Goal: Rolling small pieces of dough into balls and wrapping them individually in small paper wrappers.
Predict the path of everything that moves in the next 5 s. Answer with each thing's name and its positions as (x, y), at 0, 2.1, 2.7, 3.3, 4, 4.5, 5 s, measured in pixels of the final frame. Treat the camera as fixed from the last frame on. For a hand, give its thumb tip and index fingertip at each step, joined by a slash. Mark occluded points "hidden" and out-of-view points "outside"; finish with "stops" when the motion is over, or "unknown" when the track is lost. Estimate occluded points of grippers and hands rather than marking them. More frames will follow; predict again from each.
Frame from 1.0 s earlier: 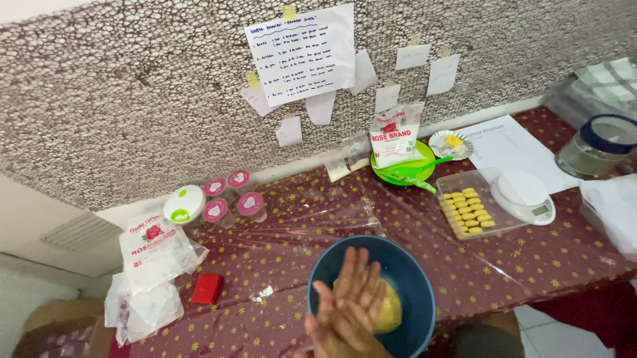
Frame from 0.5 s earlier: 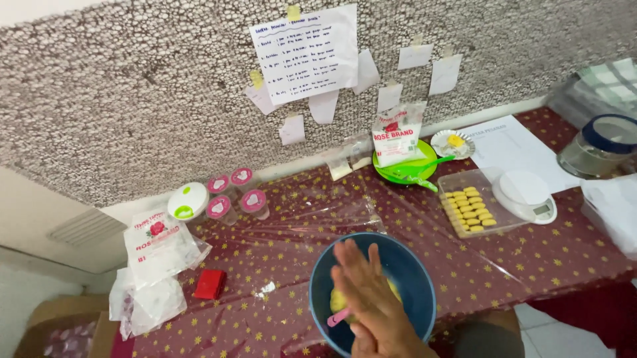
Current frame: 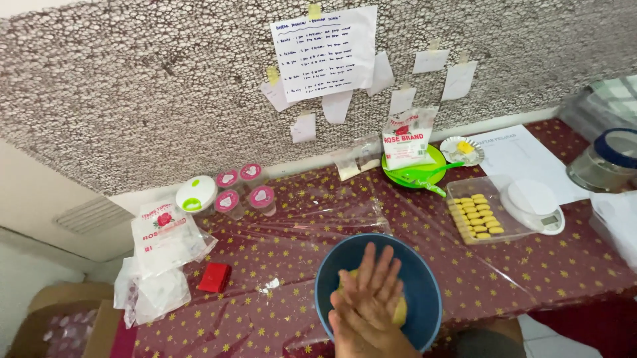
small yellow dough piece: hidden hidden (366, 254) (362, 260) hidden hidden (361, 267)
left hand: (340, 275)/(373, 247) (342, 264)/(380, 248) (353, 247)/(357, 233) (361, 261)/(363, 257) (367, 266)/(365, 265) (366, 268)/(360, 266) (361, 269)/(352, 267)
right hand: (343, 333)/(332, 300) (351, 330)/(321, 263) (363, 263)/(361, 245) (369, 266)/(363, 256) (371, 267)/(365, 266) (373, 266)/(365, 266) (375, 268)/(372, 271)

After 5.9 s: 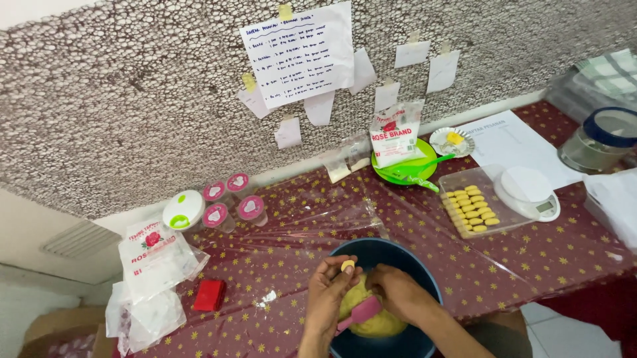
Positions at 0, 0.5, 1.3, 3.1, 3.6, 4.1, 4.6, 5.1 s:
small yellow dough piece: (347, 266) (344, 266) (356, 270) hidden hidden (357, 312) (377, 260) (383, 250)
small pink spatula: (361, 312) (361, 312) (361, 312) (361, 312) (363, 312) (365, 312) (367, 312) (358, 282)
left hand: (353, 268)/(349, 259) (348, 265)/(348, 256) (359, 265)/(360, 248) (389, 298)/(353, 272) (344, 357)/(374, 329) (335, 275)/(366, 257) (357, 298)/(352, 277) (354, 291)/(357, 283)
right hand: (375, 287)/(368, 288) (368, 269)/(363, 260) (363, 277)/(360, 274) outside/(316, 326) (355, 309)/(388, 294) (381, 287)/(361, 276) (373, 268)/(370, 254) (381, 257)/(377, 241)

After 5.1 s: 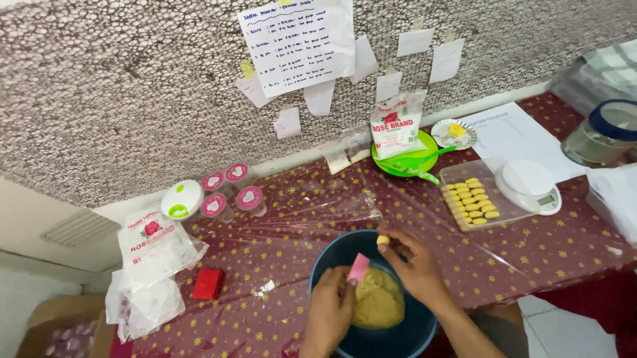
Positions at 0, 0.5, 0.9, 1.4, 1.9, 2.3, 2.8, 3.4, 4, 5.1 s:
small yellow dough piece: (382, 241) (362, 262) (361, 263) (362, 267) (361, 270) (366, 268) (365, 269) (363, 270) (364, 265) (365, 262)
small pink spatula: (356, 271) (357, 251) (359, 244) (365, 245) hidden hidden hidden hidden (366, 255) (361, 260)
left hand: (352, 281)/(356, 272) (350, 268)/(362, 248) (355, 260)/(362, 251) (357, 261)/(368, 257) (367, 269)/(370, 265) (365, 266)/(369, 262) (361, 266)/(368, 263) (365, 268)/(368, 266) (360, 265)/(364, 264) (367, 269)/(370, 258)
right hand: (380, 247)/(377, 231) (366, 266)/(356, 256) (365, 267)/(354, 256) (362, 272)/(352, 256) (363, 274)/(352, 262) (366, 274)/(354, 260) (364, 276)/(353, 260) (366, 275)/(354, 262) (361, 273)/(356, 251) (367, 263)/(361, 253)

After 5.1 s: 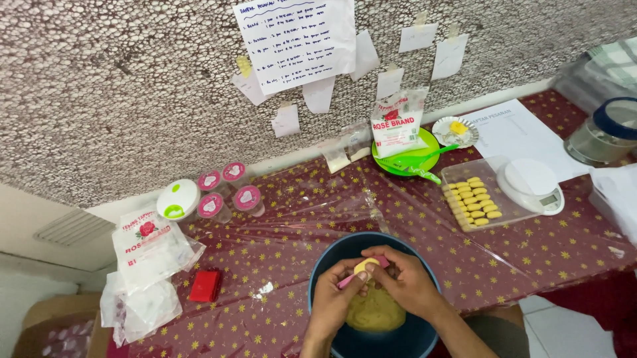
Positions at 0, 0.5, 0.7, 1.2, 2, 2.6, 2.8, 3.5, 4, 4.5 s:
small pink spatula: (362, 271) (380, 262) (383, 264) (374, 264) (371, 265) (366, 263) (370, 261) (372, 262) (363, 274) (374, 262)
left hand: (367, 273)/(370, 262) (364, 269)/(373, 264) (366, 272)/(373, 268) (353, 265)/(362, 262) (362, 272)/(362, 263) (365, 271)/(363, 257) (362, 269)/(367, 266) (366, 271)/(369, 265) (371, 277)/(369, 264) (361, 268)/(365, 265)
right hand: (367, 266)/(361, 256) (367, 265)/(364, 260) (369, 264)/(367, 263) (360, 284)/(355, 251) (371, 274)/(359, 248) (367, 270)/(363, 241) (369, 269)/(361, 245) (369, 264)/(366, 255) (372, 260)/(370, 255) (367, 268)/(365, 252)

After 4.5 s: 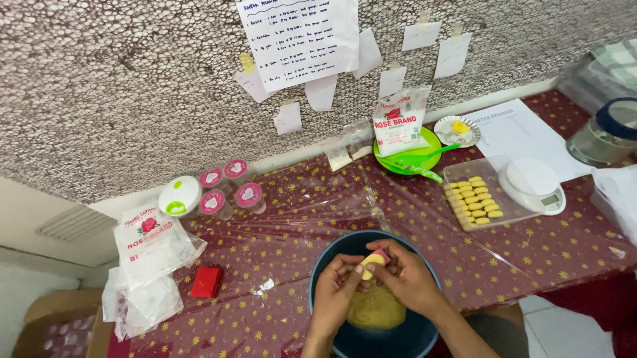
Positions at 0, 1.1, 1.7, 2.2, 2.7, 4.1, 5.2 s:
small yellow dough piece: (370, 265) (368, 262) (365, 263) (360, 262) (346, 252) (365, 263) (373, 273)
small pink spatula: (375, 260) (373, 258) (371, 259) (366, 257) (349, 247) (369, 257) (377, 258)
left hand: (362, 265)/(366, 262) (363, 268)/(367, 257) (364, 270)/(364, 259) (360, 268)/(359, 258) (349, 260)/(344, 241) (369, 267)/(370, 262) (367, 268)/(373, 268)
right hand: (369, 265)/(366, 250) (368, 272)/(364, 241) (371, 269)/(364, 240) (371, 267)/(367, 240) (367, 275)/(355, 273) (367, 266)/(364, 246) (371, 263)/(368, 254)

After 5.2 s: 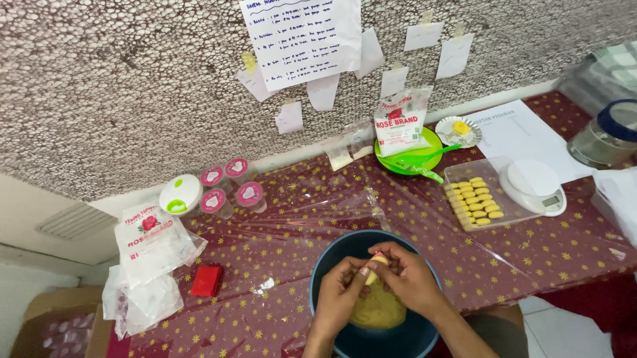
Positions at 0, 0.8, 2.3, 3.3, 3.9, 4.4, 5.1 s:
small pink spatula: (377, 258) (372, 255) (375, 252) (378, 253) (372, 255) (367, 253) (365, 252)
left hand: (367, 268)/(374, 268) (363, 267)/(369, 256) (367, 269)/(374, 257) (368, 268)/(374, 267) (364, 266)/(368, 269) (358, 263)/(363, 259) (360, 264)/(361, 255)

